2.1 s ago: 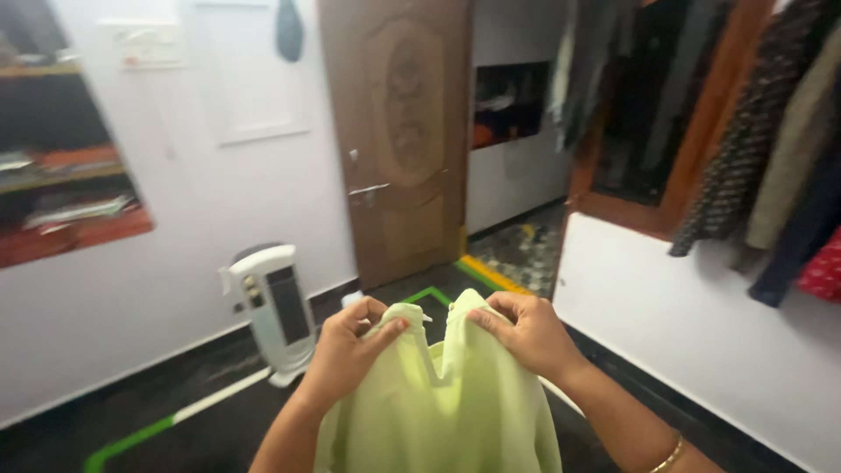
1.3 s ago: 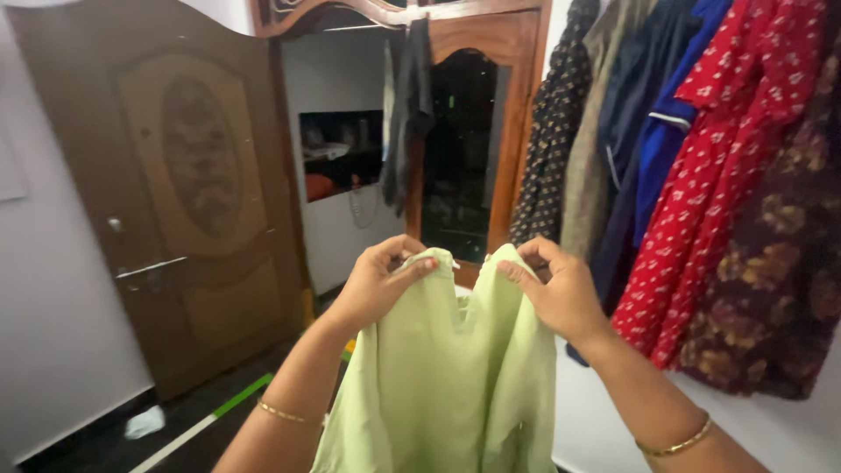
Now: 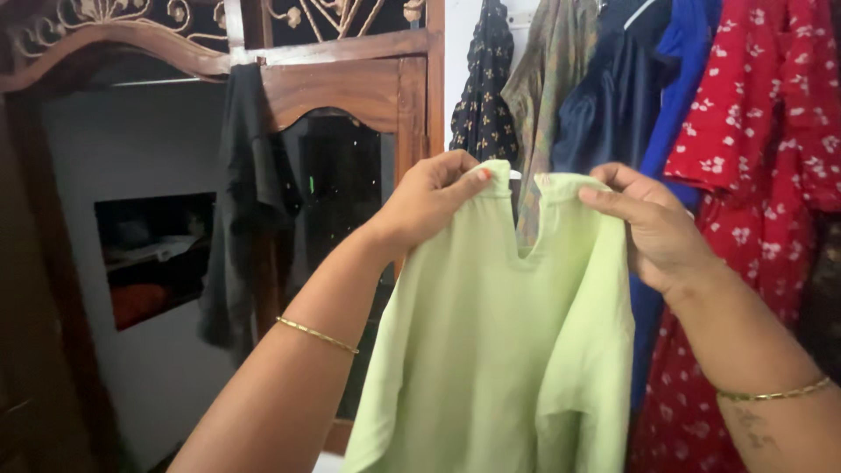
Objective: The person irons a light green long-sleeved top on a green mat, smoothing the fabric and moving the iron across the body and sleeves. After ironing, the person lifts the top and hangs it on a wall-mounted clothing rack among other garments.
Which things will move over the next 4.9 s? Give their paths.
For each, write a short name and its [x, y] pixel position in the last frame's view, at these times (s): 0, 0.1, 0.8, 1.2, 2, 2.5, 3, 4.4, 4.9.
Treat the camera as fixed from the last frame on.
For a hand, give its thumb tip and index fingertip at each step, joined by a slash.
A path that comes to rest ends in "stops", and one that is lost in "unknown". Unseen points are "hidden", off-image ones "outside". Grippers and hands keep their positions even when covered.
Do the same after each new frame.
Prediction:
light green long-sleeved top: [506, 348] [526, 312] [556, 194] [541, 155] [606, 124] [623, 128] [622, 131] [624, 162] [605, 167]
left hand: [487, 174]/[485, 188] [501, 162]/[499, 176] [527, 98]/[525, 86] [559, 1]/outside outside outside [610, 26]/outside [596, 210]/[608, 133] [527, 202]/[523, 163]
right hand: [593, 187]/[595, 180] [592, 159]/[597, 153] [608, 60]/[609, 50] outside outside outside outside [699, 148]/[702, 71] [554, 181]/[566, 137]

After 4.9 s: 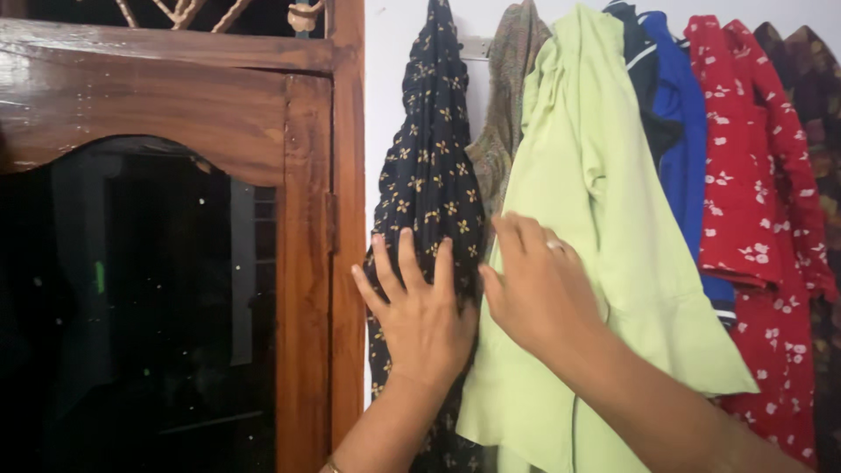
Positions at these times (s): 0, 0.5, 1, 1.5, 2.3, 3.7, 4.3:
light green long-sleeved top: [591, 256] [580, 289] [580, 289] [536, 259] [349, 241] [263, 249] [263, 249]
olive patterned garment: [499, 125] [479, 241] [480, 232] outside stops
navy garment with white piping: [644, 92] [644, 92] [644, 92] [644, 92] [421, 231] [429, 228] [271, 259]
royal blue polo shirt: [683, 151] [683, 151] [683, 151] [683, 151] [683, 151] [683, 151] [401, 167]
red dress with white flowers: [762, 243] [762, 243] [762, 243] [762, 243] [762, 243] [579, 265] [525, 252]
left hand: [459, 295]/[449, 244] [502, 319]/[455, 308] [487, 402]/[439, 365] [465, 355]/[456, 332] [312, 230]/[324, 199] [517, 309]/[464, 287] [224, 114]/[223, 127]
right hand: [495, 266]/[503, 209] [446, 102]/[456, 53] [445, 306]/[463, 244] [519, 284]/[574, 223] [401, 286]/[429, 227] [633, 246]/[613, 214] [520, 248]/[502, 221]

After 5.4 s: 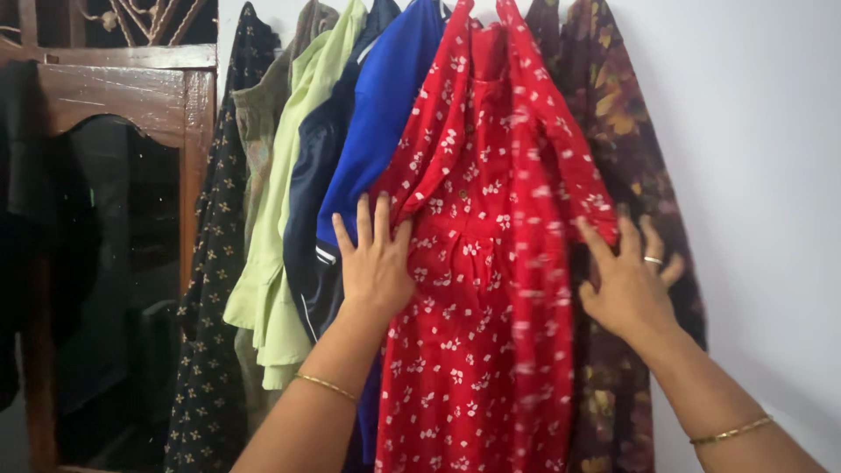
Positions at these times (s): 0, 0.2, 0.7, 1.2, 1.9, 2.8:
royal blue polo shirt: [374, 158] [436, 212] stops
red dress with white flowers: [480, 243] [510, 262] [522, 289] [400, 341] [389, 365] [389, 365]
dark maroon floral dress: [624, 223] [627, 272] [707, 319] [534, 350] [484, 310] [484, 310]
left hand: [415, 273]/[406, 221] [536, 268]/[529, 231] [607, 355]/[612, 285] [471, 410]/[470, 344] [357, 399]/[351, 320] [409, 76]/outside
right hand: [582, 283]/[585, 221] [665, 281]/[716, 242] [810, 351]/[787, 279] [568, 363]/[547, 318] [418, 350]/[399, 302] [499, 68]/outside

